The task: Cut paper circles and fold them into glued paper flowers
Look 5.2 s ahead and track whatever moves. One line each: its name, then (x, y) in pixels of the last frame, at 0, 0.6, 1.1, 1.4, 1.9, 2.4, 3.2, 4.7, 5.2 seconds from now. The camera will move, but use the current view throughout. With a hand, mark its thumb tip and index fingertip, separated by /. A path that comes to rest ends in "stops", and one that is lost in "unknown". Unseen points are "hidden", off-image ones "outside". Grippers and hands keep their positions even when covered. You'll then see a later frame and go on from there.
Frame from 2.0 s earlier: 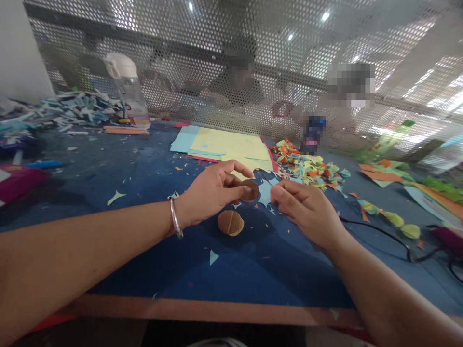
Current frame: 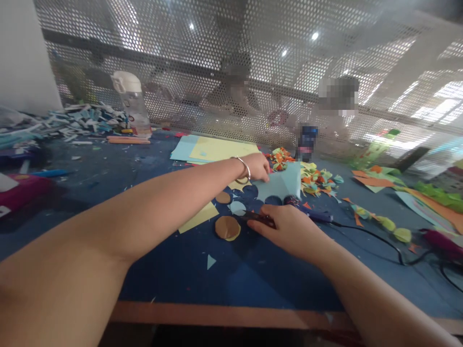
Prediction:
large brown cardboard circle: (227, 227) (227, 227) (230, 227) (218, 226) (198, 225) (198, 225) hidden hidden hidden
yellow paper circle: (233, 238) (233, 238) (233, 238) (233, 238) (229, 228) (243, 213) (251, 211) (253, 203) (253, 200)
light blue paper sheet with cutouts: (281, 180) (212, 156) (210, 164) stops
dark purple scissors: (260, 219) (262, 220) (264, 224) (265, 223) (269, 224) (272, 225) (269, 237) stops
left hand: (269, 181)/(267, 177) (210, 172)/(209, 151) (232, 244)/(237, 217) (207, 231)/(217, 211) (233, 220)/(229, 211) (240, 216)/(246, 205) (256, 206)/(259, 211) (261, 199)/(260, 205) (268, 207)/(257, 204)
right hand: (251, 221)/(268, 230) (253, 222)/(272, 230) (255, 225)/(272, 233) (257, 225)/(277, 234) (259, 225)/(277, 234) (262, 226)/(279, 234) (264, 216)/(262, 221) (265, 208)/(264, 213) (260, 208)/(267, 213)

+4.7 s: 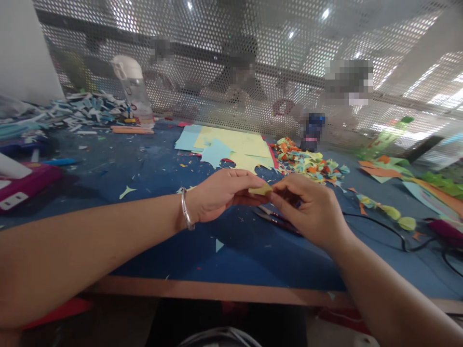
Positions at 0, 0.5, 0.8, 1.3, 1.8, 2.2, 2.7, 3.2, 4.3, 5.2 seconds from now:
yellow paper circle: (260, 190) (261, 187) (261, 186) (262, 185) (261, 188) (261, 193) (260, 194) (259, 194) (258, 175) (259, 186)
left hand: (269, 185)/(268, 191) (276, 192)/(264, 190) (271, 189)/(264, 190) (271, 192)/(264, 191) (268, 195)/(259, 202) (262, 202)/(255, 206) (251, 202)/(244, 203) (255, 202)/(254, 200) (257, 178)/(250, 181) (266, 179)/(272, 183)
right hand: (272, 194)/(271, 199) (267, 194)/(274, 199) (268, 194)/(273, 198) (268, 194)/(275, 199) (266, 197)/(273, 204) (265, 202)/(267, 207) (266, 202)/(269, 207) (264, 202)/(267, 208) (265, 191)/(257, 186) (270, 187)/(268, 189)

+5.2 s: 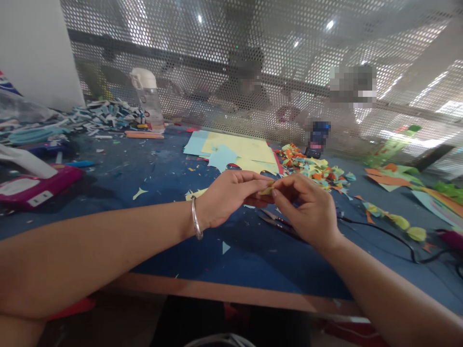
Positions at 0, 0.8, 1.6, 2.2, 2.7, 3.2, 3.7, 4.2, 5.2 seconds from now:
yellow paper circle: (265, 191) (266, 188) (264, 192) (261, 195) stops
left hand: (272, 184)/(278, 189) (275, 197)/(275, 192) (271, 202)/(272, 204) (270, 193)/(273, 198) (272, 190)/(268, 195) (272, 193)/(266, 200) (275, 200)/(267, 194) (270, 205)/(265, 185) (263, 206)/(262, 193)
right hand: (276, 192)/(274, 194) (272, 190)/(274, 193) (270, 193)/(271, 195) (270, 195)/(271, 195) (271, 195)/(272, 196) (268, 199)/(271, 201) (268, 199)/(271, 202) stops

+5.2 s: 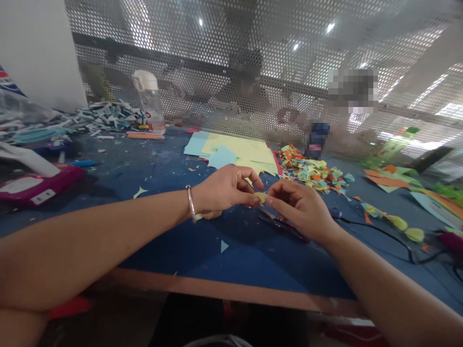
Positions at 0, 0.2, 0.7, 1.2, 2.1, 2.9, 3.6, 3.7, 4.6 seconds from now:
yellow paper circle: (261, 198) (262, 200) (261, 200) (260, 202) (265, 196) (263, 190) (260, 195) (256, 197) (242, 195)
left hand: (261, 205)/(261, 192) (267, 203)/(265, 197) (265, 204)/(264, 196) (263, 204)/(264, 196) (264, 200)/(269, 190) (261, 187)/(261, 183) (261, 186)/(261, 186) (259, 191)/(258, 192) (246, 197)/(244, 196)

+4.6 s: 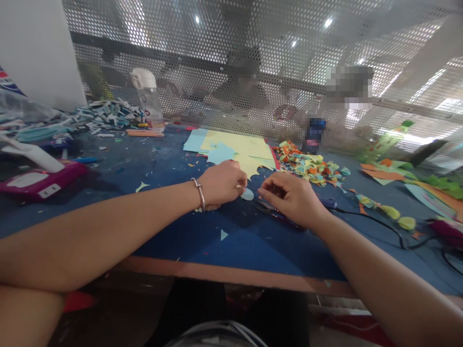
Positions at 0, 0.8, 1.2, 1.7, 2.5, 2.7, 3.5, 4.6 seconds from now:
yellow paper circle: (240, 186) hidden hidden (231, 193) (231, 193) hidden hidden hidden
light blue paper circle: (247, 195) (247, 195) (249, 205) (253, 178) (258, 179) (260, 177) (263, 179) (258, 182)
left hand: (244, 189)/(242, 189) (243, 189)/(248, 191) (249, 205)/(247, 200) (251, 180)/(257, 179) (262, 178)/(264, 172) (267, 190)/(266, 175) (266, 187)/(263, 179) (254, 188)/(257, 183)
right hand: (262, 192)/(264, 196) (262, 192)/(265, 195) (261, 192)/(264, 196) (260, 193)/(262, 194) (267, 186)/(267, 189) (268, 185)/(270, 188) (267, 184)/(269, 187) (266, 187)/(270, 192)

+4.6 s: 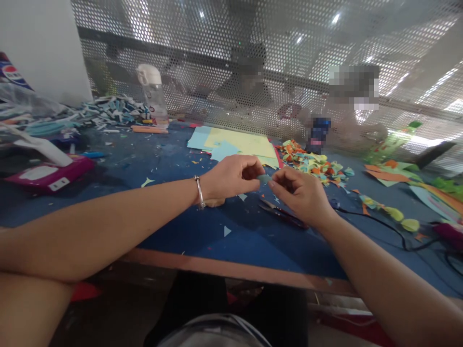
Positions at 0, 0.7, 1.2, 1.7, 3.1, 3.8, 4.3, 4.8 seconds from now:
light blue paper circle: (264, 179) (267, 182) (266, 180) (267, 185) (266, 177) (270, 172) (259, 173) (263, 177)
left hand: (258, 186)/(261, 180) (271, 190)/(263, 184) (267, 188)/(262, 182) (260, 191)/(266, 187) (267, 174)/(264, 171) (267, 178)/(265, 170) (262, 173)/(263, 168) (264, 176)/(263, 174)
right hand: (270, 185)/(274, 189) (269, 188)/(271, 191) (273, 188)/(273, 190) (272, 191)/(273, 195) (272, 184)/(271, 178) (279, 173)/(280, 181) (269, 186)/(266, 181) (269, 184)/(267, 186)

